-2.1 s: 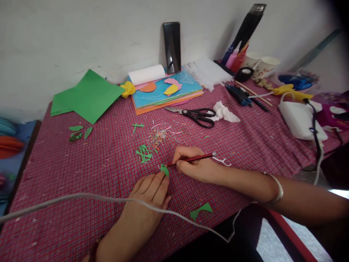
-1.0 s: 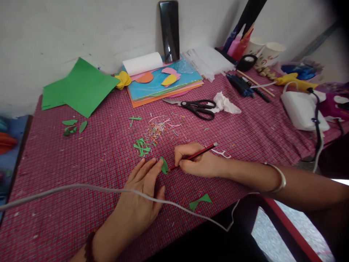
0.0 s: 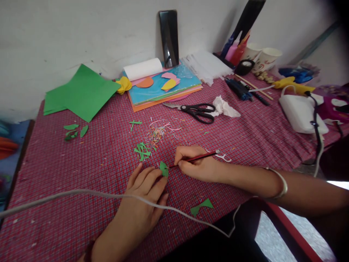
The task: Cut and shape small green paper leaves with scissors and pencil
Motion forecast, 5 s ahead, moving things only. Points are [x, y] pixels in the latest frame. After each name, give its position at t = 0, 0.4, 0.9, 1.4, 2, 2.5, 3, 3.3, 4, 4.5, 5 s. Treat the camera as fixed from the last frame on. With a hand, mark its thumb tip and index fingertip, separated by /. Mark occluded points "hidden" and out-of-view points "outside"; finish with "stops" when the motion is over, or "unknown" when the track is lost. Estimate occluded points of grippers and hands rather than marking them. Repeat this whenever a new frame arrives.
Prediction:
red pencil: [195, 159] [194, 157] [194, 157] [192, 157] [192, 158] [192, 159] [196, 135] [196, 129] [202, 133] [198, 132] [247, 120]
green paper leaf: [164, 170] [164, 169] [164, 169] [164, 169] [164, 169] [163, 169] [165, 169] [166, 173] [106, 148] [59, 130] [73, 133]
left hand: [163, 192]/[169, 180] [165, 192]/[170, 181] [167, 196]/[171, 180] [170, 199]/[171, 180] [171, 199]/[170, 180] [171, 200]/[170, 180] [151, 174]/[153, 166] [162, 175]/[169, 163] [108, 177]/[112, 176] [73, 134]/[71, 126] [136, 125]/[138, 127]
right hand: [182, 162]/[180, 168] [181, 161]/[179, 166] [180, 160]/[178, 165] [180, 162]/[178, 167] [179, 163]/[177, 169] [180, 165]/[179, 172] [182, 137]/[179, 140] [183, 129]/[180, 133] [185, 134]/[183, 139] [183, 134]/[181, 140] [220, 118]/[214, 122]

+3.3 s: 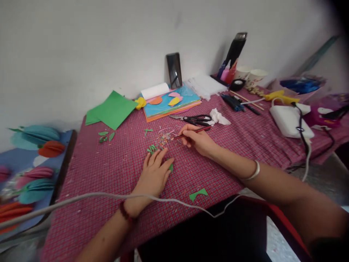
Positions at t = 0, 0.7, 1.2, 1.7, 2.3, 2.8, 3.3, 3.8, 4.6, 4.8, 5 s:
red pencil: [192, 132] [196, 136] [195, 136] [225, 126] [235, 136] stops
green paper leaf: [171, 167] [129, 147] [103, 135] [109, 137] stops
white dental floss pick: [215, 155] [215, 155] [215, 155] [215, 155] [215, 155] [211, 153] [209, 157] [210, 156] [166, 140] [168, 140] [172, 129]
green paper strip: [149, 130] [149, 130] [149, 130] [149, 130] [149, 130] [149, 130] [149, 130] [152, 143] [159, 148] [164, 150] [163, 141]
left hand: [168, 169]/[174, 160] [131, 164]/[134, 165] [108, 136]/[107, 132] [149, 132]/[151, 133] [145, 133]/[146, 136] [154, 137]/[160, 134] [149, 134]/[148, 137] [152, 144]/[149, 145] [160, 148]/[157, 141] [160, 145]/[160, 143] [162, 145]/[161, 145]
right hand: [183, 132]/[181, 135] [185, 136]/[183, 140] [184, 137]/[182, 141] [208, 124]/[204, 127] [236, 130]/[225, 127] [213, 154]/[214, 153] [214, 156]/[214, 157] [216, 157]/[212, 159] [161, 144]/[165, 145] [163, 143]/[168, 147] [167, 134]/[171, 139]

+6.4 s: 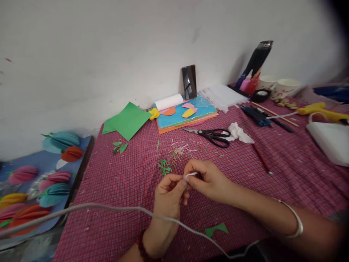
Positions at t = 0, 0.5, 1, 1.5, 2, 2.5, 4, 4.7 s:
white dental floss pick: [191, 175] [182, 164] [177, 171] [176, 173] [176, 171] hidden [191, 175] [194, 187]
green paper strip: [177, 171] [177, 170] [172, 174] [173, 183] [171, 179] [172, 183] [176, 180] [179, 192]
left hand: [189, 182]/[185, 183] [181, 172]/[177, 170] [176, 176]/[172, 170] [176, 176]/[173, 175] [174, 174]/[173, 174] [173, 174]/[172, 177] [175, 177]/[178, 181] [180, 184]/[178, 188]
right hand: [186, 178]/[189, 182] [188, 165]/[189, 171] [178, 174]/[177, 174] [178, 176]/[169, 169] [179, 175]/[169, 171] [184, 175]/[170, 174] [181, 177]/[182, 179] [182, 181]/[183, 184]

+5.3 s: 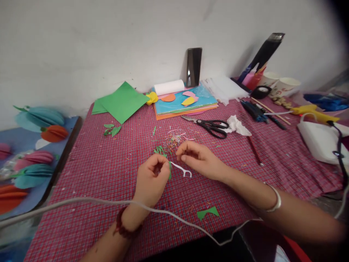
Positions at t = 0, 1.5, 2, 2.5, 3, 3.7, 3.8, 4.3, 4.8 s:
white dental floss pick: [182, 169] [186, 167] [185, 168] [185, 169] [188, 165] [192, 158] [193, 159] [192, 168] [191, 179]
green paper strip: [170, 171] [179, 176] [177, 169] [176, 178] [173, 179] [178, 173] [179, 174] [179, 179] [176, 177]
left hand: [169, 165]/[169, 170] [177, 168]/[174, 174] [179, 174]/[174, 173] [178, 171]/[175, 175] [177, 171]/[172, 177] [177, 167]/[178, 174] [177, 167]/[178, 175] [179, 172]/[175, 179] [177, 170]/[173, 176]
right hand: [181, 160]/[178, 159] [182, 170]/[180, 171] [182, 169]/[182, 170] [182, 170]/[182, 173] [180, 173]/[181, 177] [181, 169]/[182, 168] [183, 168]/[183, 168] [184, 171]/[184, 175] [183, 168]/[180, 171]

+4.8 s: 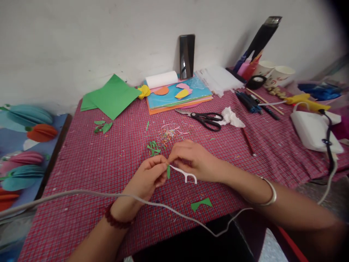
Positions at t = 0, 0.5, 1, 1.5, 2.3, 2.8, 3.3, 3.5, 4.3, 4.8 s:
white dental floss pick: [184, 173] [180, 167] [176, 161] [173, 156] [184, 154] [181, 169] [186, 173] [183, 166] [172, 143] [185, 152]
green paper strip: [168, 172] [173, 172] [170, 173] [166, 167] [172, 170] [166, 166] [172, 167] [172, 169] [166, 160] [172, 163]
left hand: [169, 165]/[166, 171] [172, 167]/[170, 172] [170, 167]/[169, 172] [166, 162]/[165, 168] [171, 163]/[169, 172] [166, 160]/[165, 167] [169, 164]/[170, 170] [170, 164]/[170, 172] [163, 159]/[165, 164] [169, 163]/[171, 168]
right hand: [176, 162]/[173, 166] [175, 167]/[175, 167] [176, 167]/[177, 173] [178, 157]/[172, 154] [176, 164]/[175, 165] [174, 164]/[171, 165] [175, 164]/[176, 165] [177, 165]/[176, 167] [173, 160]/[175, 158] [176, 163]/[175, 164]

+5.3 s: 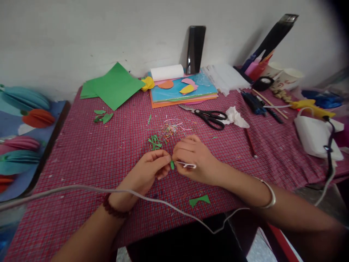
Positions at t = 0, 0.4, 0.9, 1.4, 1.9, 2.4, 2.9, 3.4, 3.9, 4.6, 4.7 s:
white dental floss pick: [187, 164] [184, 171] [186, 171] hidden hidden hidden [179, 145] [184, 148] [184, 170] [187, 167] hidden
green paper strip: [172, 165] [170, 162] [173, 159] [172, 163] [172, 164] [170, 162] [166, 155] [172, 158] [172, 164] [172, 155] [172, 155]
left hand: [173, 158]/[170, 165] [171, 158]/[168, 162] [171, 158]/[170, 163] [171, 157]/[169, 168] [174, 161]/[170, 168] [171, 160]/[169, 164] [165, 156]/[167, 161] [171, 158]/[171, 165] [174, 161]/[169, 165] [171, 157]/[171, 162] [173, 158]/[171, 161]
right hand: [177, 160]/[177, 164] [177, 154]/[175, 157] [176, 160]/[177, 161] [178, 160]/[178, 163] [179, 161]/[177, 164] [177, 160]/[176, 164] [181, 147]/[178, 140] [177, 158]/[175, 158] [175, 162]/[175, 165] [173, 157]/[177, 159] [174, 156]/[176, 158]

